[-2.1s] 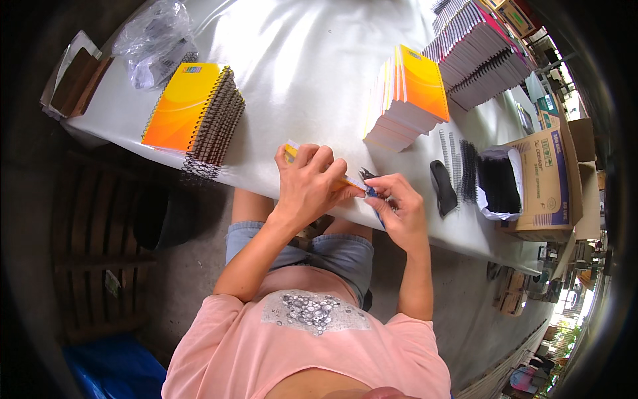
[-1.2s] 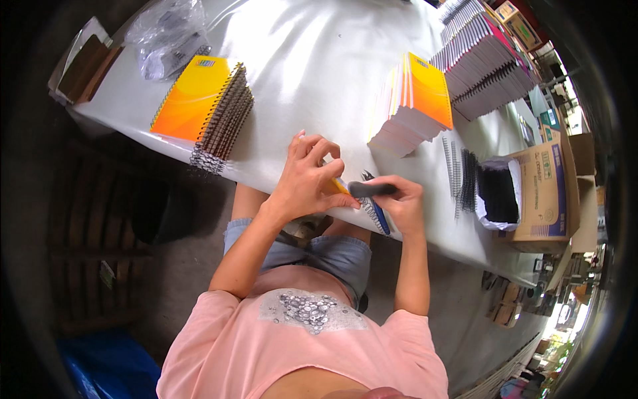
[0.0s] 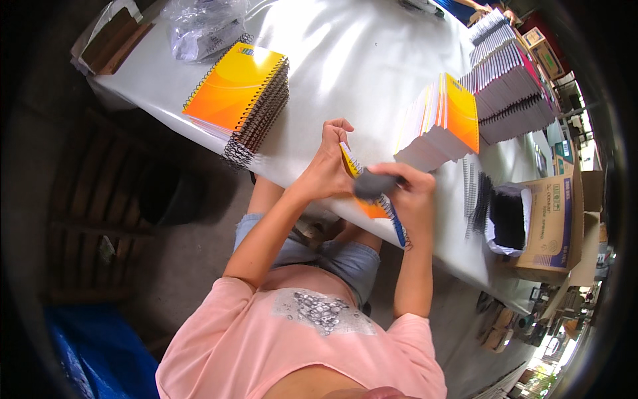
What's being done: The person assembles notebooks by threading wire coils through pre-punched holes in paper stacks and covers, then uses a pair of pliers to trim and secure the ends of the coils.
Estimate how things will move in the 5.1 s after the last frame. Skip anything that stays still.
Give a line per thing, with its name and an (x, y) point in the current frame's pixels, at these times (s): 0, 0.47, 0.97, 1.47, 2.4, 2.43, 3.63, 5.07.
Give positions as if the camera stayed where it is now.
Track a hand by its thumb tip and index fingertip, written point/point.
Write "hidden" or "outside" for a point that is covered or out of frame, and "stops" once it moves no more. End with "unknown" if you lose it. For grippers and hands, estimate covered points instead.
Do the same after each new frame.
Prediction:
yellow-orange notebook: (359, 188) (361, 185) (348, 141) (339, 135) (365, 171) (365, 175) (233, 86) (233, 86)
yellow-orange notebook: (462, 112) (462, 112) (462, 112) (462, 112) (462, 112) (462, 112) (460, 117) (368, 190)
blue-handled pliers: (396, 221) (396, 221) (399, 201) (364, 200) hidden hidden (407, 208) (407, 208)
black rubber pad: (377, 184) (415, 178) (453, 210) stops
black wire coil: (382, 199) (366, 180) (354, 134) (352, 134) (375, 156) (374, 162) (208, 73) (208, 73)
left hand: (371, 201)/(346, 143) (366, 192)/(339, 145) (332, 154)/(327, 138) (332, 162)/(325, 145) (312, 169)/(311, 144) (304, 170)/(303, 145) (240, 187)/(211, 158) (387, 199)/(373, 184)
right hand: (383, 180)/(375, 165) (420, 189)/(420, 172) (401, 210)/(420, 190) (351, 205)/(363, 180) (378, 188)/(400, 159) (379, 183)/(402, 152) (473, 133)/(475, 139) (411, 205)/(408, 195)

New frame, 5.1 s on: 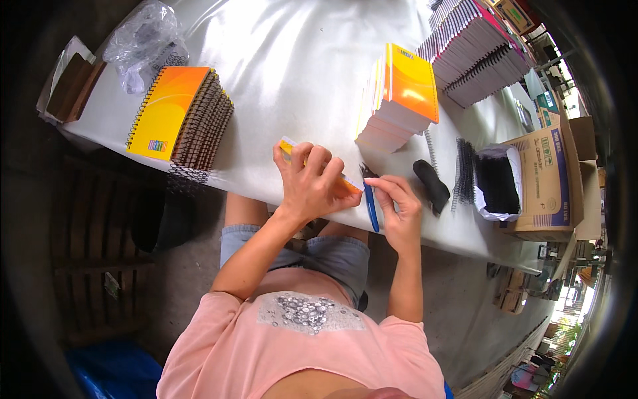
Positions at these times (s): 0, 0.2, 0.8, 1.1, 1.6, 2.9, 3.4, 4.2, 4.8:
yellow-orange notebook: (334, 182) (337, 182) (335, 181) (336, 181) (324, 190) (317, 181) (320, 182) (315, 173) (287, 134)
blue-handled pliers: (372, 194) (372, 194) (372, 194) (372, 194) (372, 194) (372, 194) (372, 194) (372, 194) (326, 199)
black rubber pad: (432, 185) (432, 185) (432, 185) (432, 185) (442, 185) (349, 161) (347, 162) (434, 170) (432, 180)
black wire coil: hidden hidden (381, 202) (378, 206) (364, 217) (331, 189) (330, 188) (319, 161) (292, 136)
left hand: (353, 188)/(333, 175) (351, 187)/(332, 176) (355, 195)/(332, 171) (353, 196)/(330, 170) (342, 206)/(315, 175) (335, 191)/(296, 141) (336, 196)/(292, 141) (302, 157)/(288, 134) (286, 162)/(276, 154)
right hand: (379, 190)/(374, 180) (371, 191)/(363, 184) (376, 188)/(378, 170) (380, 191)/(376, 184) (422, 198)/(427, 183) (349, 172)/(337, 158) (341, 161)/(327, 145) (443, 195)/(449, 177) (323, 209)/(328, 181)

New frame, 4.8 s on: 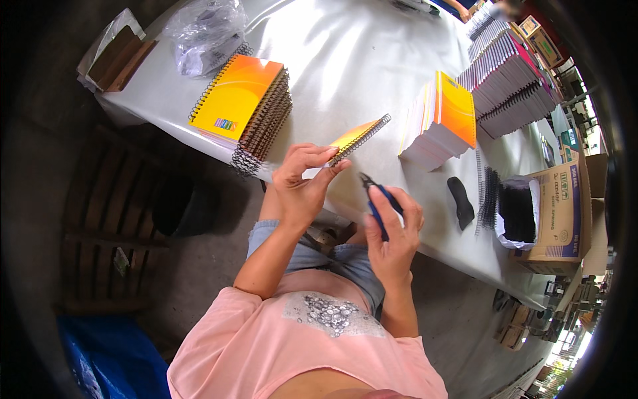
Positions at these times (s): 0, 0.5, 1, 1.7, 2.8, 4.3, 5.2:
yellow-orange notebook: (354, 138) (356, 138) (375, 165) (221, 111) (236, 92) stops
yellow-orange notebook: (458, 108) (458, 108) (458, 108) (458, 108) (483, 120) (384, 183) (385, 186)
blue-handled pliers: (379, 201) (351, 211) (433, 215) stops
black wire coil: (361, 140) (365, 140) (378, 143) (250, 146) (260, 100) stops
black wire coil: hidden hidden hidden hidden hidden (420, 195) (417, 216)
left hand: (340, 164)/(333, 155) (339, 171)/(335, 162) (316, 163)/(313, 144) (194, 128)/(190, 104) (214, 242)/(161, 201) (401, 199)/(385, 175) (396, 203)/(384, 176)
right hand: (369, 212)/(378, 187) (363, 209)/(347, 197) (403, 190)/(418, 165) (205, 88)/(170, 73) (486, 134)/(490, 132) (421, 196)/(423, 188) (420, 206)/(417, 191)

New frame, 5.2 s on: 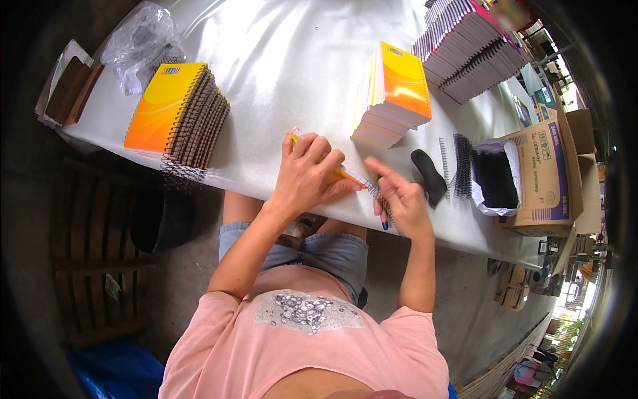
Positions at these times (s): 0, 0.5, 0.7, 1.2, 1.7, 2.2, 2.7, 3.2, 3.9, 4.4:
yellow-orange notebook: (337, 173) (326, 183) (326, 184) (319, 181) (317, 179) (318, 180) (300, 154) (291, 136) (280, 161) (141, 166)
blue-handled pliers: (384, 209) (384, 209) (384, 209) (384, 209) (384, 209) (384, 209) (384, 209) (317, 188) (368, 192) (387, 210)
black rubber pad: (430, 176) (450, 182) (377, 193) (383, 204) (340, 166) (341, 155) (436, 176) (432, 182) stops
black wire coil: (380, 199) (365, 211) (366, 206) (355, 201) (349, 191) (333, 178) (321, 143) (310, 131) (303, 136) (236, 76)
left hand: (353, 188)/(335, 162) (344, 203)/(320, 172) (344, 203)/(318, 172) (340, 194)/(317, 163) (334, 192)/(295, 136) (331, 189)/(295, 137) (295, 156)/(279, 140) (289, 162)/(282, 151) (272, 150)/(249, 134) (168, 177)/(145, 165)
right hand: (381, 188)/(377, 171) (427, 191)/(428, 173) (366, 195)/(361, 187) (368, 182)/(357, 169) (350, 172)/(337, 157) (354, 165)/(343, 146) (411, 196)/(429, 169) (314, 205)/(315, 175) (366, 202)/(368, 179) (300, 107)/(325, 61)

